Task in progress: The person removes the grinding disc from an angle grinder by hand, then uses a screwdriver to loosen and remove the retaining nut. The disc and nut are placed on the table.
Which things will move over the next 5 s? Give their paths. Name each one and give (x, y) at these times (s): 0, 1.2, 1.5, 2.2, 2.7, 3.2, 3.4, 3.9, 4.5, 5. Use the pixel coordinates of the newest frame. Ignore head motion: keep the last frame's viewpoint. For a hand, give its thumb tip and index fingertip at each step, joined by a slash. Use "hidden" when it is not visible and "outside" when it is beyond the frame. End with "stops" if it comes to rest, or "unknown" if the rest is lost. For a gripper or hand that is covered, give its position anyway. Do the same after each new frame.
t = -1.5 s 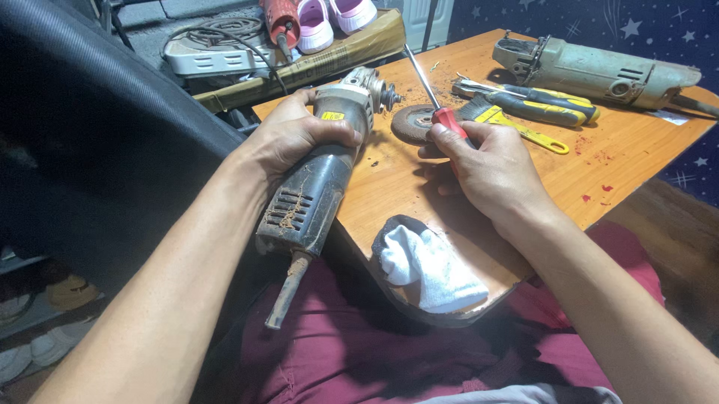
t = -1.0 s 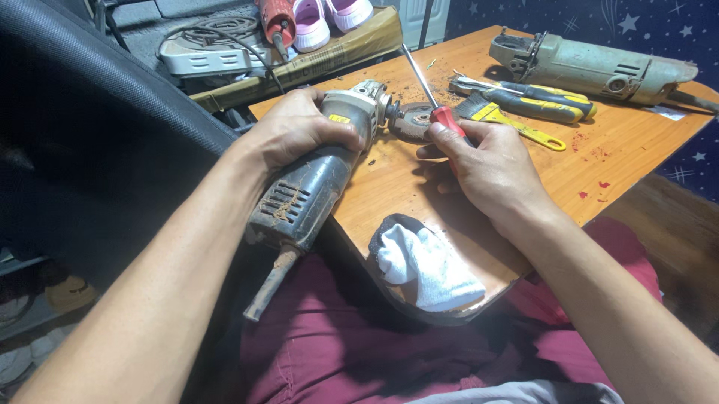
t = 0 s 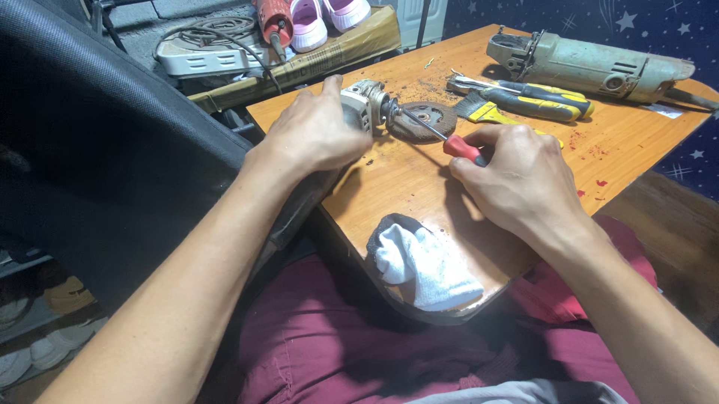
red-handled screwdriver: (453, 144) (453, 148) (453, 144) (460, 144) (467, 150) (469, 145) (459, 152) (446, 138) (431, 148) (431, 156)
left hand: (355, 143)/(325, 75) (352, 156)/(331, 104) (350, 152)/(327, 93) (349, 150)/(329, 102) (350, 153)/(324, 90) (347, 150)/(328, 82) (343, 151)/(326, 82) (340, 153)/(325, 81) stops
right hand: (457, 160)/(466, 138) (453, 155)/(464, 144) (453, 154)/(464, 137) (462, 151)/(474, 141) (470, 160)/(482, 140) (472, 151)/(487, 146) (467, 152)/(478, 163) (456, 167)/(464, 143) (453, 177)/(455, 156) (460, 176)/(449, 158)

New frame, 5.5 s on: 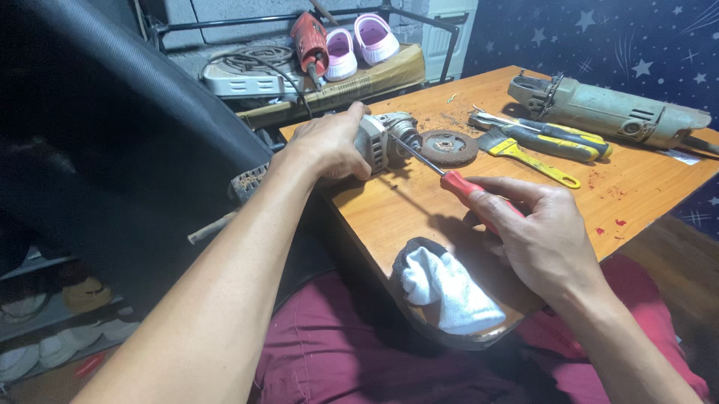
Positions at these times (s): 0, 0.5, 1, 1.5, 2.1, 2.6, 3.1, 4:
right hand: (473, 194)/(464, 187) (461, 209)/(464, 172) (464, 181)/(447, 177) (453, 184)/(443, 183) (447, 199)/(456, 188) (442, 204)/(454, 184) (470, 173)/(454, 182) (463, 172)/(449, 172)

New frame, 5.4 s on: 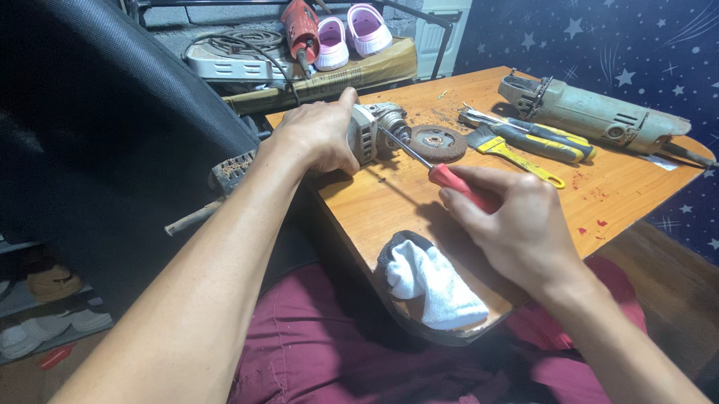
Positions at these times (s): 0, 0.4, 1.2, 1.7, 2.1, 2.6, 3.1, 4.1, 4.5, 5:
right hand: (442, 193)/(443, 165) (487, 175)/(461, 169) (470, 180)/(470, 212) (473, 169)/(467, 205) (460, 188)/(457, 184) (450, 192)/(459, 169) (460, 184)/(456, 174) (454, 190)/(448, 169) (460, 185)/(453, 178) (470, 179)/(465, 202)

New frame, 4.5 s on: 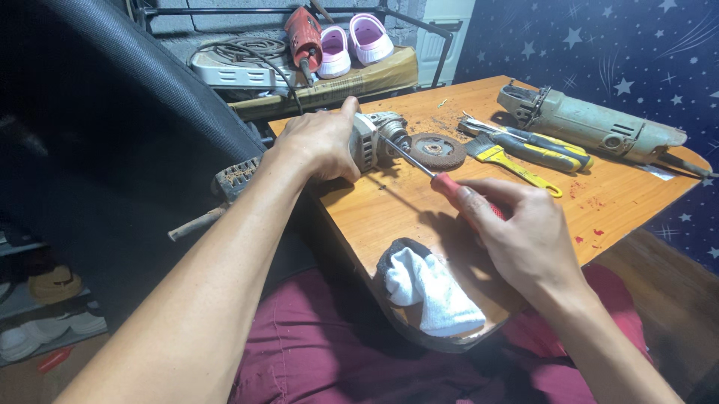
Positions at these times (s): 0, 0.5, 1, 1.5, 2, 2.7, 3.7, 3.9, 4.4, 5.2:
right hand: (459, 193)/(452, 187) (469, 188)/(464, 210) (471, 186)/(463, 205) (453, 190)/(455, 184) (453, 195)/(457, 184) (455, 190)/(459, 194) (446, 197)/(452, 182) (467, 180)/(472, 216) (452, 188)/(458, 194) (452, 201)/(461, 187)

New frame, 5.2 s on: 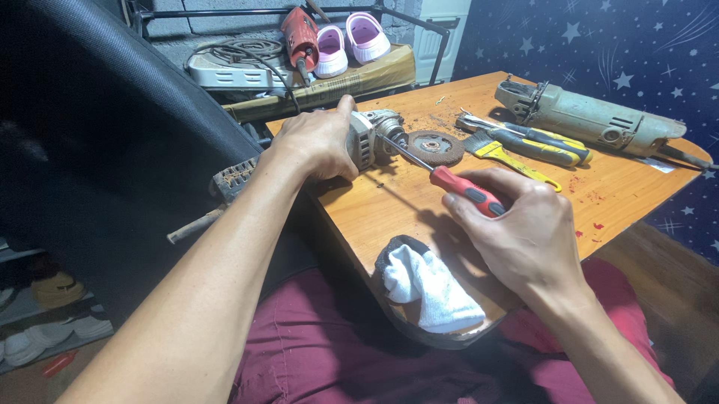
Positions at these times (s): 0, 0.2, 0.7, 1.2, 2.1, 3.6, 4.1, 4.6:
right hand: (449, 198)/(459, 184) (457, 178)/(449, 184) (454, 186)/(454, 192) (463, 186)/(458, 187) (461, 181)/(459, 189) (447, 187)/(457, 187) (450, 192)/(454, 188) (442, 203)/(458, 184)

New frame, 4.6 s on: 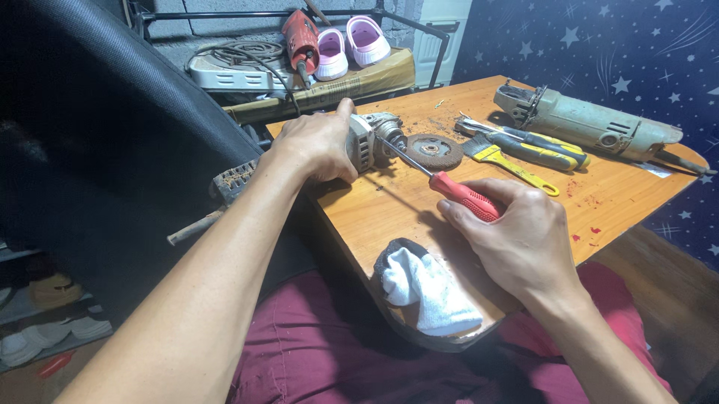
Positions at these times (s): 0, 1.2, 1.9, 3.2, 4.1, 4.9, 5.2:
black angle grinder with silver head: (358, 143) (357, 138) (346, 157) stops
red-handled screwdriver: (439, 182) (442, 178) (437, 176) (439, 175) (443, 174) (441, 170) (458, 168)
left hand: (347, 185)/(343, 111) (360, 173)/(330, 107) (375, 131)/(374, 112) (375, 133)/(375, 123) (374, 129)/(374, 120) (376, 133)/(369, 127) (367, 126)/(363, 131)
right hand: (441, 206)/(458, 187) (473, 181)/(472, 198) (460, 187)/(449, 173) (453, 183)/(459, 188) (464, 188)/(465, 193) (469, 185)/(461, 181) (493, 177)/(477, 176)

